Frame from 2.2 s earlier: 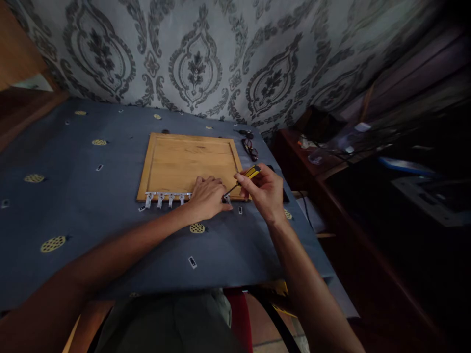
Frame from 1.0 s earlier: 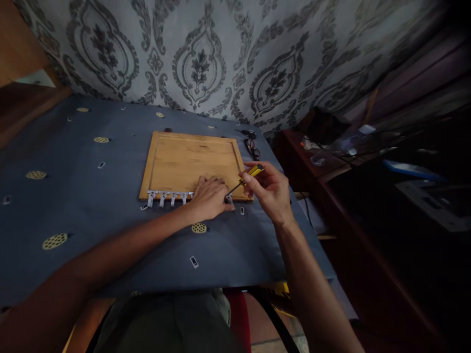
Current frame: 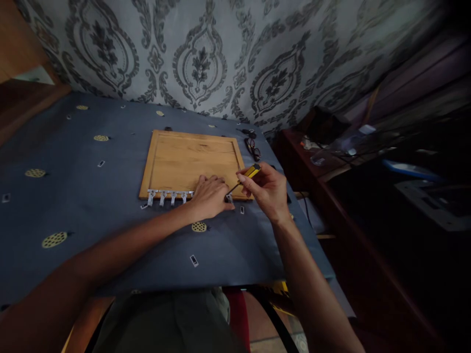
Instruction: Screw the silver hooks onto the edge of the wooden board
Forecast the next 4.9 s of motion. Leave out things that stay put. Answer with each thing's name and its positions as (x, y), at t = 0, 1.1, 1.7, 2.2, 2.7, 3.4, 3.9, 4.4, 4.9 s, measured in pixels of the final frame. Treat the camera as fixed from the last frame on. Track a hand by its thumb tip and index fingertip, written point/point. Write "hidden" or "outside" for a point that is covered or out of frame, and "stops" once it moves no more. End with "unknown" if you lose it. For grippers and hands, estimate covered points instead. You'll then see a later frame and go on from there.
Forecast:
right hand: (234, 178)/(242, 176) (236, 177)/(240, 176) (241, 175)/(244, 175) (249, 169)/(245, 168) (242, 165)/(243, 168) (233, 166)/(240, 165) (235, 171)/(242, 174) (243, 175)/(243, 175) (240, 175)/(244, 178)

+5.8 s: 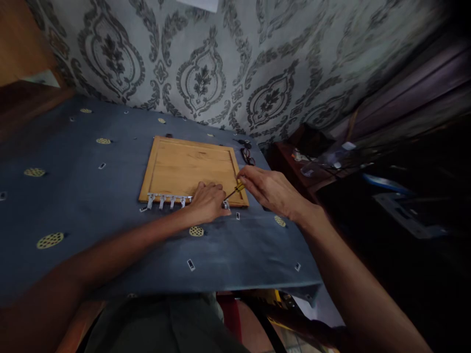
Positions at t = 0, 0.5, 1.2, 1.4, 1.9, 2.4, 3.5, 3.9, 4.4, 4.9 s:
yellow and black screwdriver: (239, 187) (239, 188) (239, 188) (239, 188) (237, 188) (237, 187) (236, 189) (238, 189) (222, 178) (225, 191)
right hand: (240, 179)/(237, 181) (236, 180)/(239, 184) (236, 182)/(240, 185) (236, 182)/(238, 183) (233, 180)/(238, 182) (234, 182)/(233, 180) (235, 184)/(236, 184) (236, 181)/(241, 185) (232, 171)/(231, 176) (238, 193)/(233, 194)

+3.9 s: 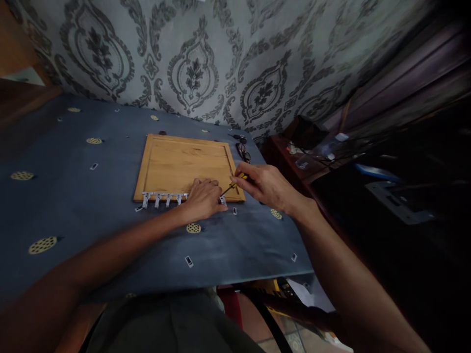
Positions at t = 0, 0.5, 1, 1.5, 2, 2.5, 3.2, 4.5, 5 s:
yellow and black screwdriver: (233, 184) (218, 174) (221, 186) (221, 186) (221, 186) (225, 187) (223, 154) (234, 173) (236, 174)
left hand: (227, 208)/(218, 199) (227, 207)/(218, 199) (226, 208)/(218, 198) (225, 205)/(220, 197) (225, 205)/(218, 196) (221, 185)/(225, 186) (221, 156)/(235, 138) (231, 175)/(245, 160) (235, 176)/(246, 163)
right hand: (231, 176)/(237, 180) (227, 167)/(227, 172) (234, 188)/(229, 190) (226, 202)/(225, 190) (225, 203)/(227, 188) (226, 203)/(227, 188) (223, 205)/(227, 193) stops

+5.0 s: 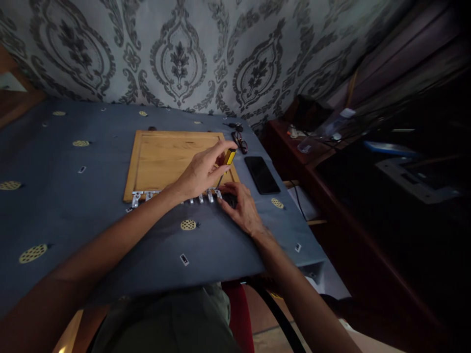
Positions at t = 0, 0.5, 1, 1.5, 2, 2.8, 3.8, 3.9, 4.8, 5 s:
left hand: (226, 167)/(236, 151) (234, 159)/(239, 154) (233, 159)/(234, 156) (236, 157)/(238, 157) (237, 155)/(240, 155) (234, 155)/(240, 153) (235, 157)/(238, 156) (233, 155)/(239, 153) stops

